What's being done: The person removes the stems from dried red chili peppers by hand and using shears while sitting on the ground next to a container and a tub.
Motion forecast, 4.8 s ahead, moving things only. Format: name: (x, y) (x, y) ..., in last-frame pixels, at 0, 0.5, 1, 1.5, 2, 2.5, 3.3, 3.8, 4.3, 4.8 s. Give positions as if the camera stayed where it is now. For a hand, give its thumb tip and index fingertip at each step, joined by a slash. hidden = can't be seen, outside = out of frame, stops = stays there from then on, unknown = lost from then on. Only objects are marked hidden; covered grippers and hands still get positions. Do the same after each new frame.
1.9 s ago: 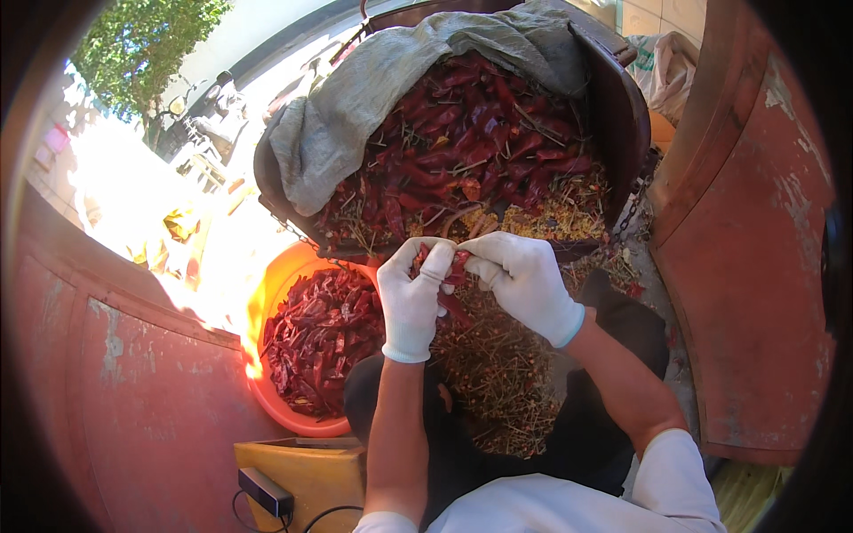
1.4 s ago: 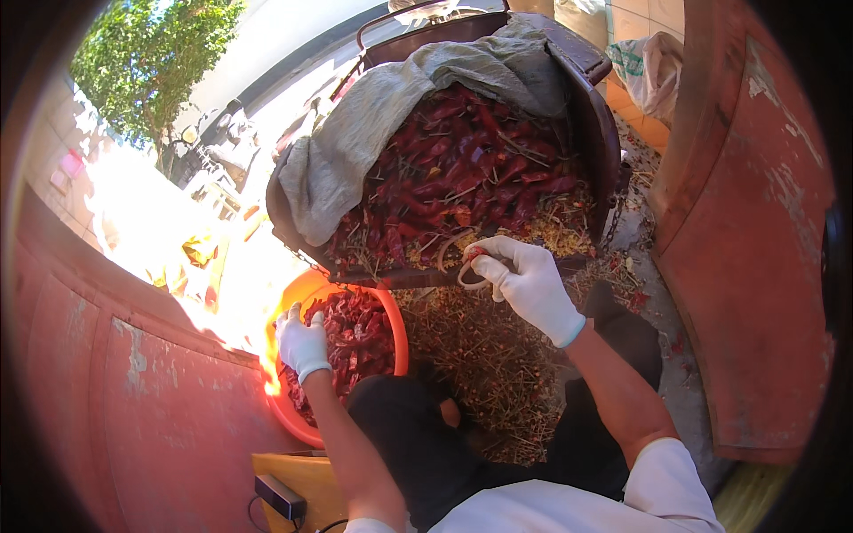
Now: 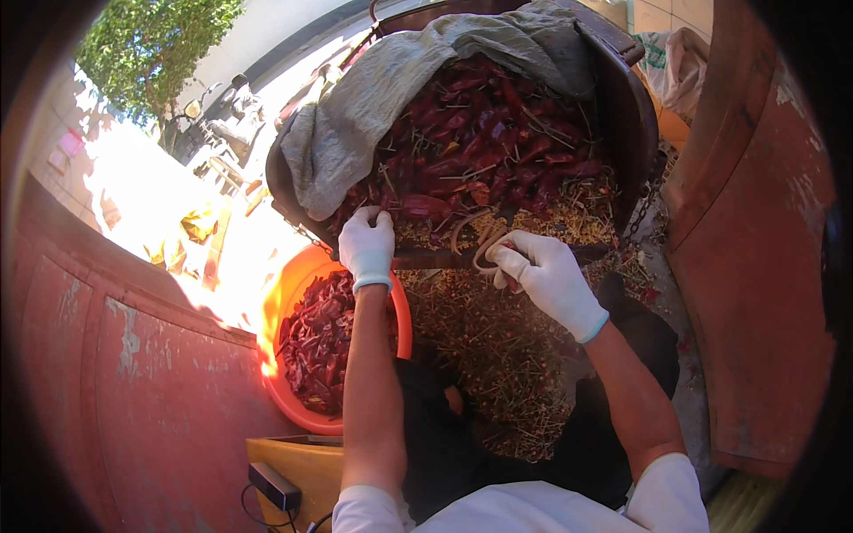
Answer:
bunch of dried red chili peppers: hidden (380, 219) (471, 224) (486, 239) (495, 271) (510, 271) (477, 285) (482, 267) (487, 269) (473, 277)
left hand: (383, 212)/(376, 212) (384, 209)/(373, 205) (464, 240)/(462, 237) (486, 269)/(482, 260) (480, 258)/(478, 255) (427, 238)/(432, 218) (462, 248)/(473, 237) (501, 267)/(498, 261) (508, 268)/(502, 256) (489, 253)/(492, 266)
right hand: (497, 249)/(494, 260) (484, 244)/(473, 241) (490, 225)/(478, 215) (485, 246)/(485, 220) (485, 281)/(487, 274) (507, 282)/(499, 271) (535, 241)/(529, 195) (513, 254)/(507, 227) (521, 258)/(522, 244) (507, 276)/(506, 265)

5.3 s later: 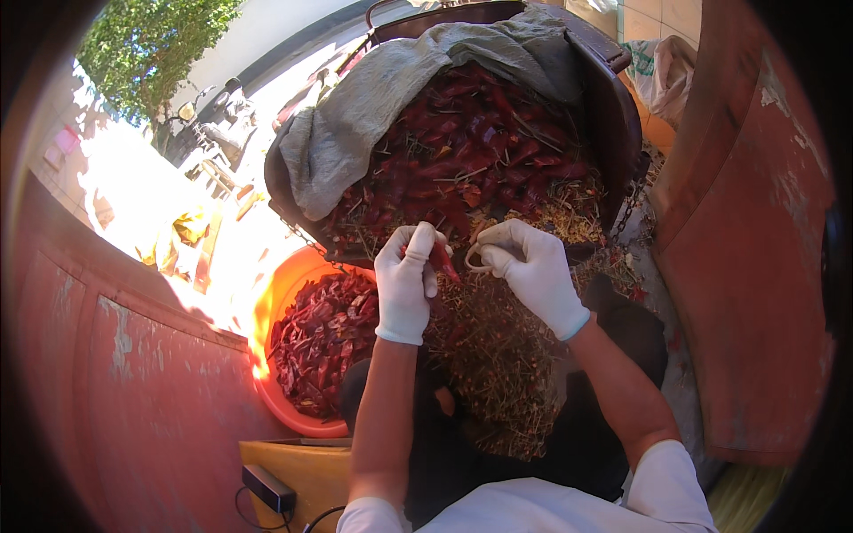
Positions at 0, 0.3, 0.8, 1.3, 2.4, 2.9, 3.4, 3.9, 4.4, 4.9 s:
bunch of dried red chili peppers: (441, 260) (401, 263) (388, 254) (394, 253) (455, 280) (462, 270) (430, 267) (440, 279) (466, 276) (476, 275)
dried red chili pepper: hidden hidden hidden hidden hidden hidden hidden (551, 189) (493, 213) (487, 244)
left hand: (427, 225)/(437, 236) (399, 227)/(407, 227) (408, 225)/(412, 225) (417, 225)/(417, 222) (467, 276)/(463, 265) (485, 268)/(476, 261) (423, 244)/(430, 229) (442, 236)/(450, 244) (470, 226)/(476, 219) (499, 252)/(500, 241)
right hand: (487, 250)/(486, 239) (457, 216)/(470, 190) (456, 206)/(471, 192) (460, 209)/(473, 197) (466, 259)/(484, 262) (485, 232)/(495, 264) (548, 205)/(540, 195) (536, 181)/(538, 173) (518, 258)/(507, 248) (506, 305)/(502, 299)

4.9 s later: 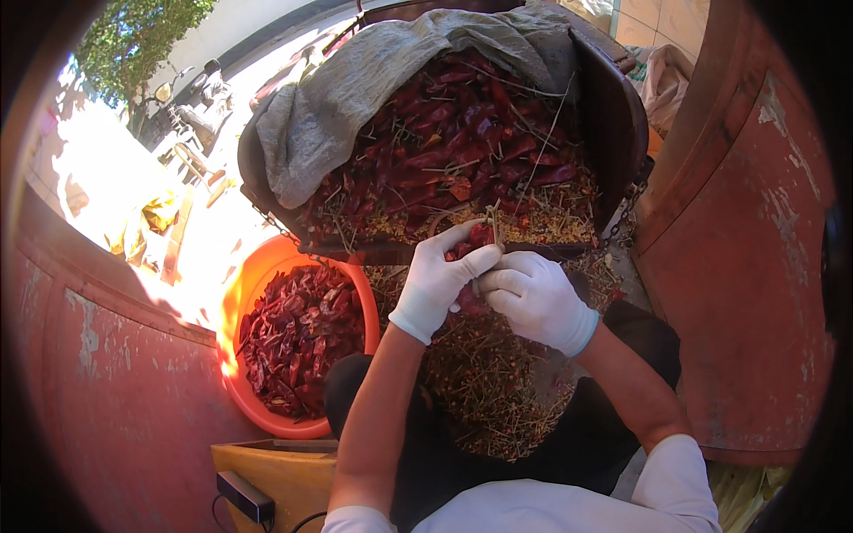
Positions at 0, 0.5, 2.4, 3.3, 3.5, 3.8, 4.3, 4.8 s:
bunch of dried red chili peppers: (467, 273) (462, 271) (421, 272) (451, 278) (450, 296) (453, 304) (457, 292) hidden
left hand: (494, 249)/(493, 238) (482, 252)/(479, 243) (429, 235)/(428, 220) (470, 254)/(468, 259) (467, 266)/(463, 275) (472, 282)/(466, 276) (490, 297)/(481, 288) (290, 290)/(266, 276)
right hand: (498, 305)/(495, 300) (519, 247)/(515, 220) (520, 202)/(516, 209) (485, 254)/(479, 234) (476, 258)/(472, 243) (475, 260)/(472, 246) (487, 229)/(477, 230) (487, 269)/(487, 265)

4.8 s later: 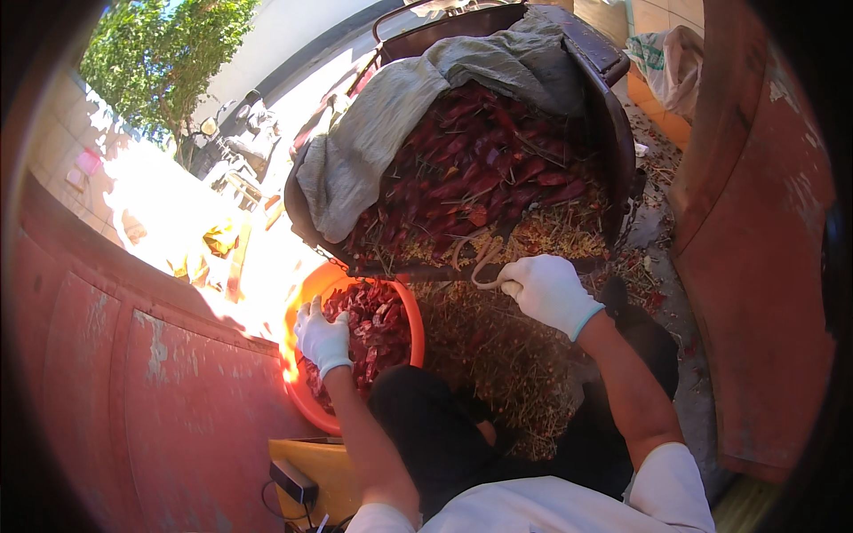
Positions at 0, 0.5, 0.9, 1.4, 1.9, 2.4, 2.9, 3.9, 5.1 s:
bunch of dried red chili peppers: hidden hidden (448, 228) (498, 241) (509, 247) (522, 233) (504, 261) (509, 279) (481, 296)
left hand: (342, 309)/(320, 297) (438, 236)/(428, 227) (423, 224)/(423, 227) (500, 281)/(494, 269) (489, 242)/(479, 223) (429, 234)/(428, 224) (477, 252)/(479, 239) (412, 240)/(434, 243) (463, 286)/(466, 281)
right hand: (503, 288)/(504, 283) (484, 293)/(490, 290) (481, 264)/(480, 262) (499, 244)/(501, 240) (508, 261)/(514, 241) (522, 243)/(530, 229) (492, 268)/(494, 241) (489, 288)/(490, 268) (468, 309)/(484, 287)

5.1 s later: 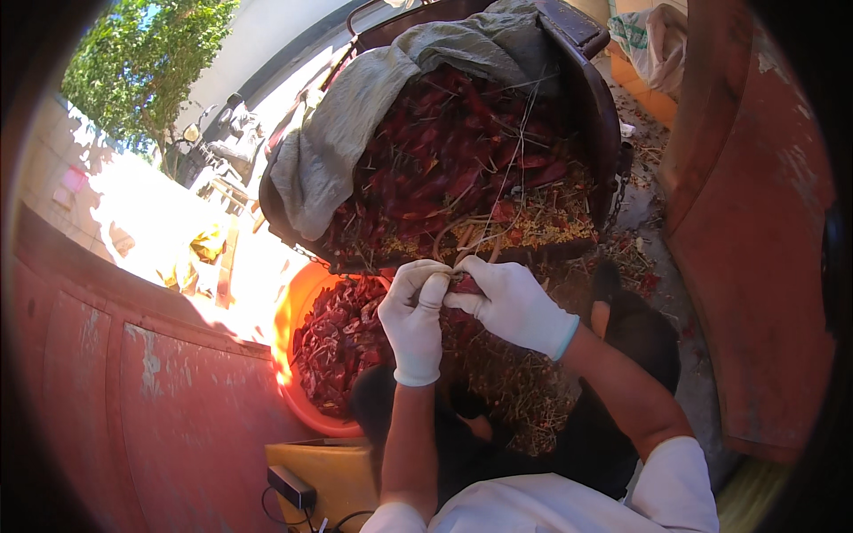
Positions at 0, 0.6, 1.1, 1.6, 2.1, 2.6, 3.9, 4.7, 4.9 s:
bunch of dried red chili peppers: (462, 286) (456, 315) (523, 231) (531, 226) (506, 234) (476, 262) (489, 277) (499, 256) (497, 253)
dried red chili pepper: hidden hidden hidden hidden (388, 185) (410, 248) (471, 263) hidden hidden
left hand: (443, 278)/(445, 272) (409, 263)/(430, 276) (423, 288)/(424, 294) (399, 230)/(396, 218) (374, 203)/(371, 200) (398, 263)/(411, 263) (463, 296)/(469, 288) (420, 241)/(412, 233) (416, 251)/(408, 246)
right hand: (449, 302)/(465, 277) (451, 324)/(464, 304) (508, 217)/(496, 212) (512, 222)/(505, 226) (478, 235)/(477, 241) (452, 270)/(452, 258) (478, 274)/(476, 282) (487, 261)/(480, 242) (483, 255)/(482, 240)

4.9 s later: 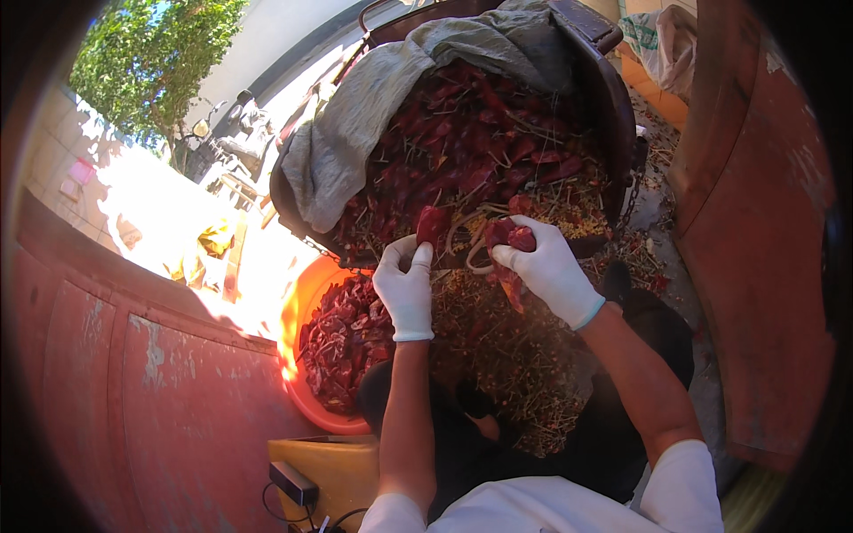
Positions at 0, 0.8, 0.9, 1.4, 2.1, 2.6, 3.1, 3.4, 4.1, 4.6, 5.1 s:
bunch of dried red chili peppers: (509, 248) (503, 261) (499, 272) (499, 279) (503, 290) (509, 314) (505, 278) (516, 258) (583, 184) (535, 208) (522, 215)
dried red chili pepper: (432, 228) (490, 258) (486, 266) (483, 280) hidden hidden hidden hidden hidden hidden hidden
left hand: (427, 246)/(419, 240) (468, 277)/(459, 255) (474, 275)/(468, 256) (460, 277)/(467, 273) (457, 292)/(465, 282) (477, 309)/(480, 301) (438, 278)/(455, 276) (431, 273)/(435, 267) (436, 240)/(422, 238) (437, 234)/(423, 229) (442, 227)/(428, 224)
right hand: (496, 250)/(494, 235) (486, 275)/(484, 244) (482, 282)/(478, 251) (482, 298)/(479, 274) (490, 315)/(484, 299) (490, 333)/(486, 331) (509, 276)/(503, 267) (491, 269)/(488, 248) (562, 162)/(557, 148) (511, 202)/(509, 190) (498, 216)/(498, 201)

